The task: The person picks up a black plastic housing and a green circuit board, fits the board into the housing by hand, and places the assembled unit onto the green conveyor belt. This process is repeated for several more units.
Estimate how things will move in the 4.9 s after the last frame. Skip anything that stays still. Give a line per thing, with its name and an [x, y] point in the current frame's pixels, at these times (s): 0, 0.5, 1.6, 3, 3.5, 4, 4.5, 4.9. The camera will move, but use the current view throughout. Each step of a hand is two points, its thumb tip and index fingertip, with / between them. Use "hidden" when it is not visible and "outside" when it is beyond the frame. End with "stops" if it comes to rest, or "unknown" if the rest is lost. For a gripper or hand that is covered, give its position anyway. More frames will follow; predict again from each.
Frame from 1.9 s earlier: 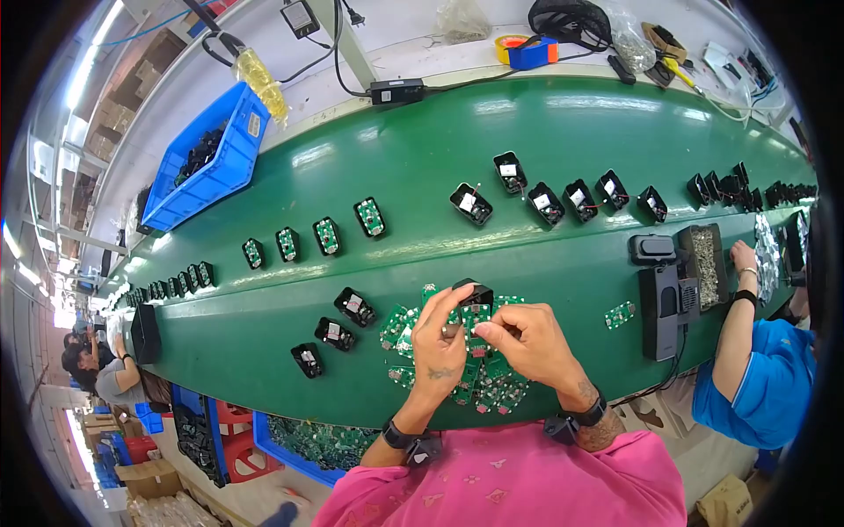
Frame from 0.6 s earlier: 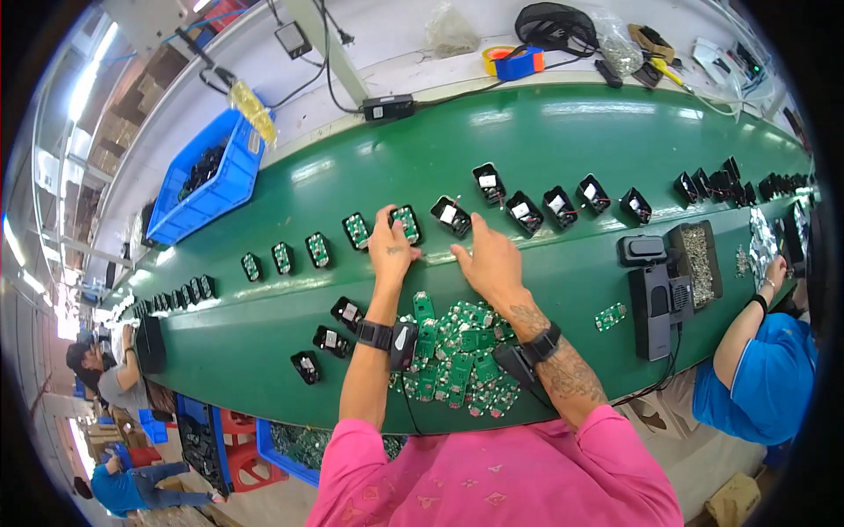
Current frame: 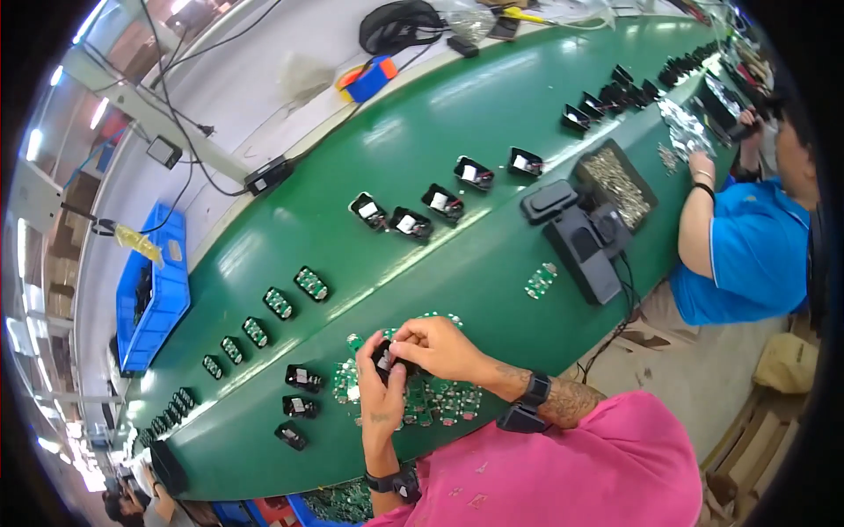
black plastic housing: [390, 360] [410, 374] [400, 371] [359, 371] [340, 379] [349, 382] [359, 376] [380, 378]
green circuit board: [541, 281] [541, 281] [442, 344] [415, 354] [402, 365] [407, 371] [405, 366] [415, 361]
left hand: [395, 365]/[376, 335] [419, 369]/[431, 365] [432, 355]/[441, 354] [411, 363]/[385, 332] [400, 377]/[367, 346] [405, 380]/[377, 351] [407, 374]/[382, 349] [417, 376]/[388, 339]
right hand: [391, 349]/[393, 342] [525, 321]/[542, 286] [453, 355]/[443, 345] [416, 356]/[414, 353] [409, 375]/[418, 373] [420, 376]/[424, 376] [416, 370]/[422, 368] [428, 350]/[432, 346]

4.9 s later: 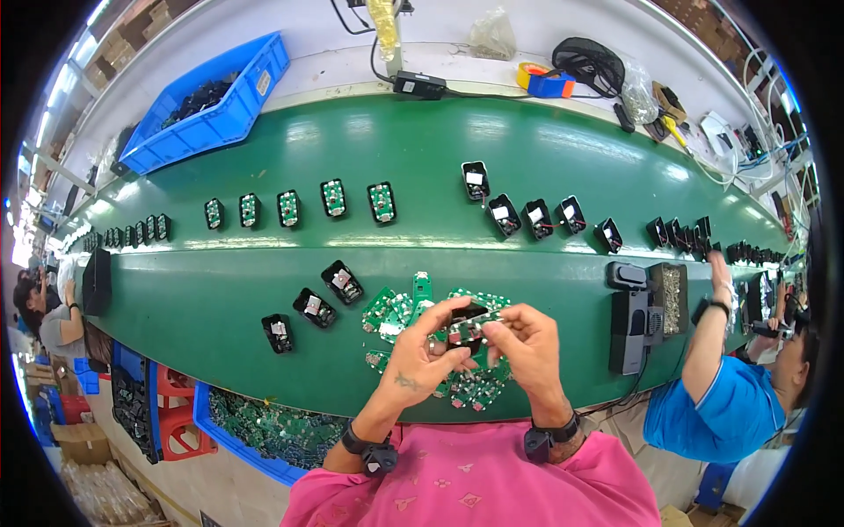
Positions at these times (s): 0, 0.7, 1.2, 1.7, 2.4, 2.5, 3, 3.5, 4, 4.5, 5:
black plastic housing: [467, 324] [482, 309] [471, 316] [466, 306] hidden hidden hidden [425, 198] stops
green circuit board: [472, 329] [484, 337] [471, 323] [466, 314] hidden hidden hidden [425, 196] stops
black plastic housing: [475, 180] [475, 180] [475, 180] [475, 180] [475, 180] [475, 180] [450, 203] [491, 302] [498, 304] [495, 308] [491, 303]
green circuit board: hidden hidden hidden hidden hidden hidden [575, 285] [568, 291] [508, 341] [509, 327] [510, 317]
bunch of green circuit boards: [477, 374] [477, 374] [477, 374] [477, 374] [564, 330] [579, 328] [634, 322] stops
left hand: [466, 344]/[460, 294] [466, 334]/[479, 294] [459, 323]/[464, 290] [452, 301]/[449, 282] [447, 189]/[443, 141] [461, 199]/[469, 150] [456, 233]/[441, 183] [480, 327]/[490, 303] [508, 329]/[511, 323] [509, 327]/[514, 327] [501, 324]/[508, 313]
right hand: [488, 326]/[491, 324] [489, 332]/[498, 348] [476, 316]/[485, 324] [466, 303]/[465, 270] [538, 356]/[559, 318] [556, 348]/[578, 313] [573, 295]/[588, 276] [580, 284]/[568, 286] [526, 345]/[518, 329] [531, 335]/[537, 312] [535, 306]/[535, 305]

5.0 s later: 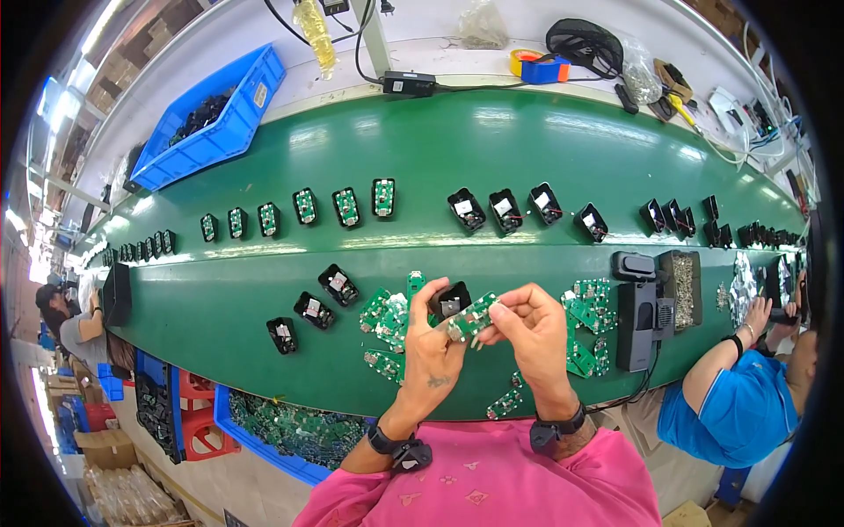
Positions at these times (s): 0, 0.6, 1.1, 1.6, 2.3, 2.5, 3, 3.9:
black plastic housing: [451, 303] [467, 307] [480, 310] [482, 303] [489, 299] [490, 302] [486, 300] [503, 305]
green circuit board: [471, 318] [472, 314] [479, 320] [489, 314] [499, 319] [501, 319] [489, 313] [504, 320]
left hand: [465, 325]/[472, 313] [479, 328]/[464, 281] [489, 329]/[482, 287] [487, 327]/[477, 277] [480, 332]/[502, 286] [480, 335]/[504, 289] [480, 324]/[486, 280] [482, 321]/[496, 282]
right hand: [496, 306]/[498, 305] [492, 315]/[502, 300] [491, 319]/[495, 317] [494, 331]/[500, 327] [501, 334]/[505, 332] [501, 336]/[505, 334] [499, 321]/[505, 317] [503, 318]/[514, 328]

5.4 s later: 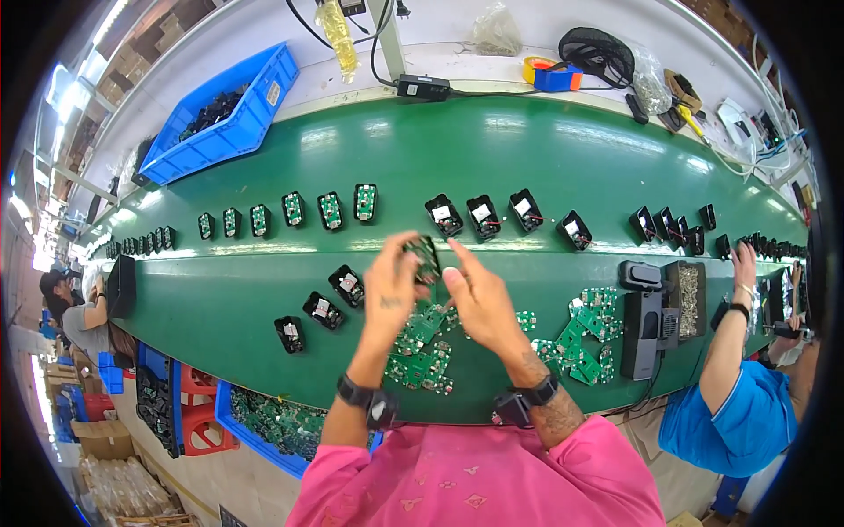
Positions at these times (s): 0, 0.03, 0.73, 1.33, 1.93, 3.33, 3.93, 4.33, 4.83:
black plastic housing: [423, 260] [410, 247] [394, 210] stops
green circuit board: [422, 260] [408, 247] [394, 209] stops
black plastic housing: [443, 215] [443, 215] [437, 216] [488, 327] [490, 313] [515, 310] [503, 310] [510, 315] [512, 315]
green circuit board: [524, 320] [524, 320] [520, 307] [495, 309] [487, 323] [511, 330] [501, 320] [512, 332] [521, 331]
left hand: [417, 260]/[421, 242] [405, 247]/[408, 230] [449, 236]/[425, 194] [480, 323]/[492, 317] [490, 336]/[484, 294] [497, 340]/[506, 295] [500, 334]/[494, 288] [504, 341]/[499, 294] [508, 335]/[508, 297]
right hand: [451, 274]/[451, 251] [460, 272]/[459, 250] [526, 322]/[530, 308] [515, 304]/[510, 297] [500, 320]/[502, 311] [514, 342]/[522, 341] [515, 315]/[520, 320] [519, 320]/[521, 325] [537, 310]/[535, 325]

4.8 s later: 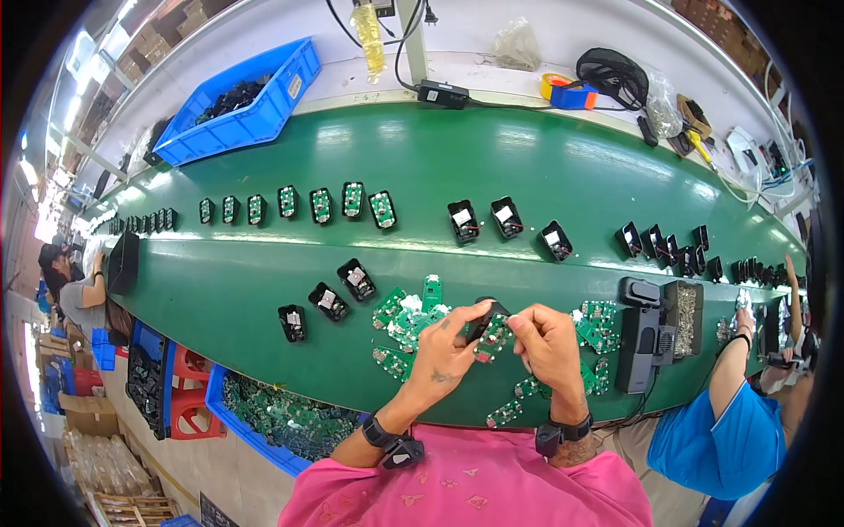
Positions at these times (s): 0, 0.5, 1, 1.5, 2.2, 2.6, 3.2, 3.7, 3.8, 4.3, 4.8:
black plastic housing: [485, 320] [495, 320] [486, 317] [489, 318] [489, 314] [486, 310] [417, 214] stops
green circuit board: [493, 337] [491, 348] [485, 329] [490, 327] [489, 316] [486, 314] [417, 213] stops
black plastic housing: [463, 221] [463, 221] [463, 221] [463, 221] [463, 221] [463, 221] [463, 221] [473, 232] [483, 270] [493, 313] [496, 310]
green circuit board: hidden hidden hidden hidden hidden hidden [496, 333] [524, 328] [530, 326] [498, 333] [509, 328]
left hand: [484, 341]/[486, 303] [481, 339]/[488, 304] [476, 333]/[471, 300] [480, 319]/[476, 301] [477, 307]/[478, 290] [475, 305]/[476, 287] [410, 215]/[406, 201] [469, 258]/[462, 211] [483, 294]/[480, 247] [493, 344]/[499, 330] [491, 339]/[507, 317]
right hand: [513, 319]/[511, 334] [500, 342]/[505, 356] [495, 323]/[502, 332] [501, 320]/[496, 288] [490, 311]/[490, 289] [485, 306]/[483, 288] [505, 342]/[508, 320] [531, 333]/[527, 322] [540, 327]/[533, 315] [520, 325]/[518, 321] [526, 323]/[525, 320]

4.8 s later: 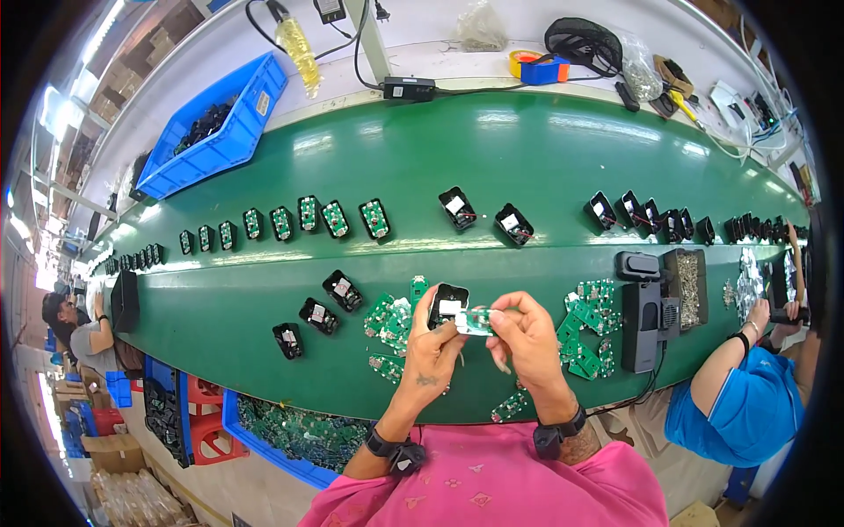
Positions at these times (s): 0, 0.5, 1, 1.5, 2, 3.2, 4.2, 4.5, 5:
black plastic housing: [448, 307] [473, 316] [482, 321] [476, 308] [487, 303] [499, 312] [500, 300] [490, 299] [432, 233]
green circuit board: [476, 321] [470, 323] [473, 326] [476, 316] [486, 320] [497, 324] [498, 315] [490, 308] [429, 235]
left hand: [461, 335]/[474, 311] [476, 346]/[461, 288] [476, 330]/[471, 291] [471, 326]/[461, 284] [474, 331]/[480, 288] [489, 336]/[480, 292] [480, 323]/[484, 282] [484, 301]/[482, 280] [428, 230]/[425, 217]
right hand: [492, 316]/[493, 312] [486, 322]/[492, 313] [484, 326]/[481, 317] [491, 328]/[496, 321] [493, 337]/[499, 331] [509, 317]/[511, 314] [503, 312]/[515, 325] [498, 300]/[499, 289] [489, 258]/[489, 236]

